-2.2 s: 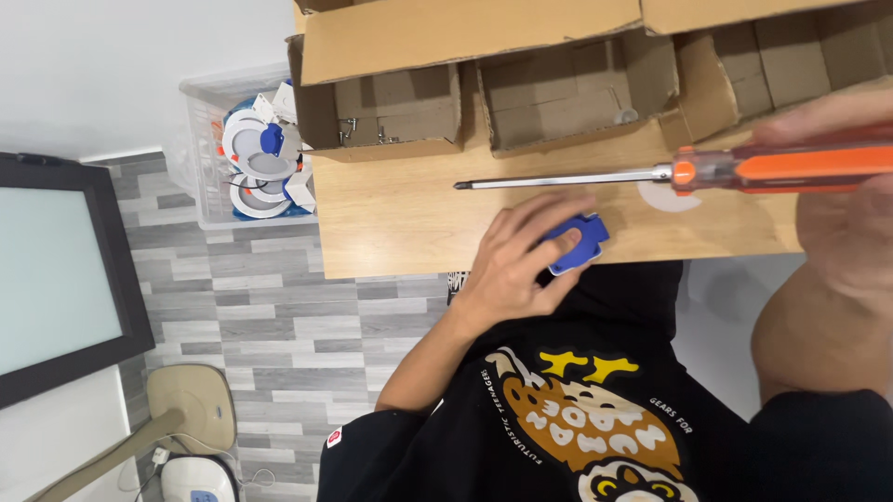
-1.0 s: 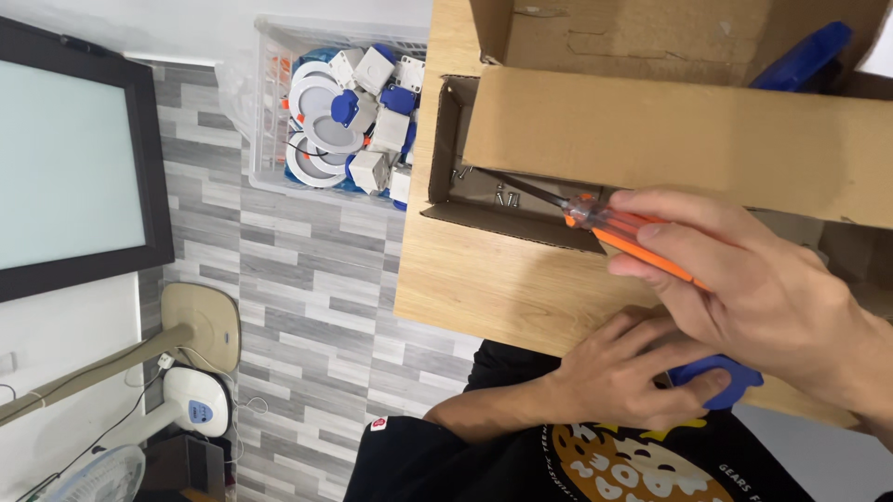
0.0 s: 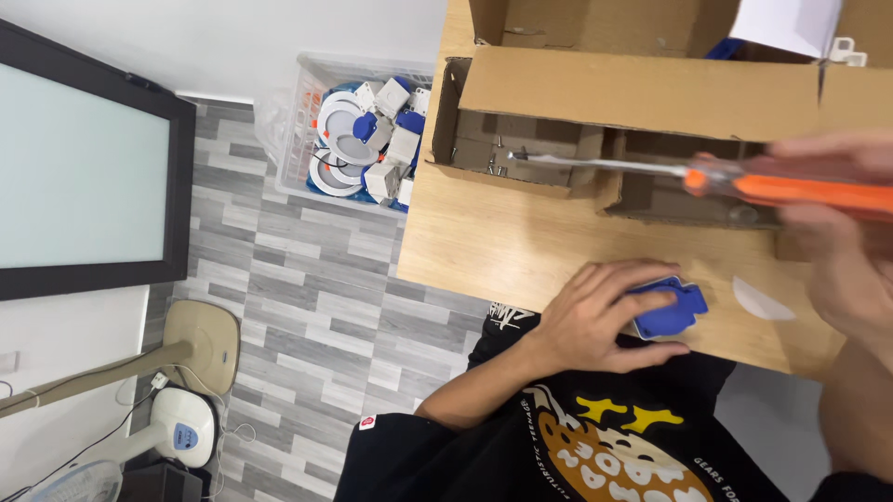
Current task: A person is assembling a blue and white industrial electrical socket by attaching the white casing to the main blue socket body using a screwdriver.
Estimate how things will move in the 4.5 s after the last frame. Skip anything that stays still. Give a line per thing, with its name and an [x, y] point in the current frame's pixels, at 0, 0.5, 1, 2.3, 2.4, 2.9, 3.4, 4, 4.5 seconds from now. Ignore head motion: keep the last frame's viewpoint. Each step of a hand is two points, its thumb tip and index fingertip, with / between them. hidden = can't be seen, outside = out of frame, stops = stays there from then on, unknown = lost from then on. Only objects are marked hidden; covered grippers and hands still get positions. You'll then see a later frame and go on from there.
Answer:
orange-handled screwdriver: [712, 179] [824, 315] [813, 348] [836, 364] [869, 388] outside outside outside outside
blue and white industrial socket: [666, 308] [674, 321] [674, 321] [674, 321] [674, 321] [687, 324] [674, 315] stops
small metal screw: [512, 155] [583, 289] [587, 317] [619, 347] [644, 391] [749, 377] [779, 406] [749, 377] [768, 394]
left hand: [683, 357]/[672, 292] [582, 315]/[575, 268] [593, 338]/[591, 324] [620, 364]/[631, 352] [651, 408]/[660, 378] [686, 364]/[720, 298] [668, 349]/[702, 288] [680, 359]/[707, 302] [677, 357]/[706, 299]
right hand: [800, 192]/[804, 154] outside/[886, 299] outside outside/[876, 336] outside outside outside [759, 323]/outside [833, 379]/outside

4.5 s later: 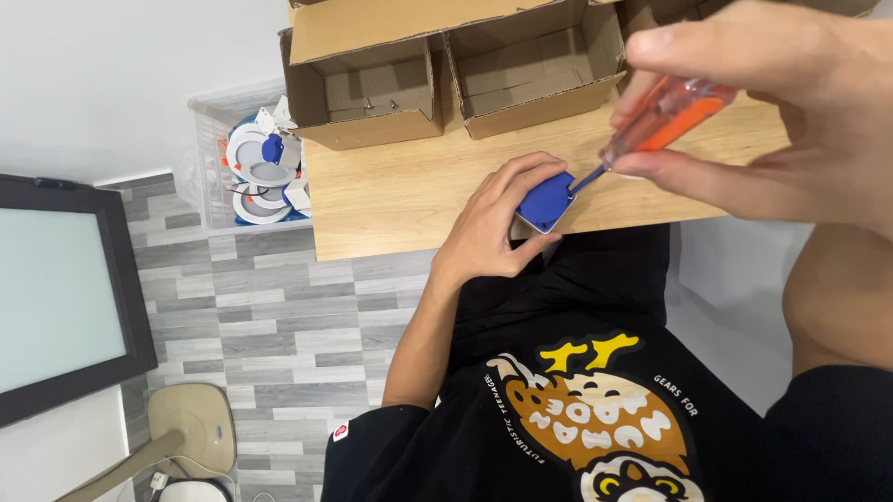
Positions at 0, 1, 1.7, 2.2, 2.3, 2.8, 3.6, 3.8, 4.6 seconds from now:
orange-handled screwdriver: [645, 132] [653, 125] [631, 156] [647, 136] [632, 144] [638, 146] [639, 158] [646, 147] [626, 163]
right hand: [622, 164]/[638, 42] [605, 169]/[620, 54] [644, 169]/[605, 82] [558, 206]/[623, 55] [596, 184]/[616, 64] [612, 182]/[611, 87] [658, 160]/[623, 87] [608, 178]/[608, 91] [644, 166]/[606, 116]

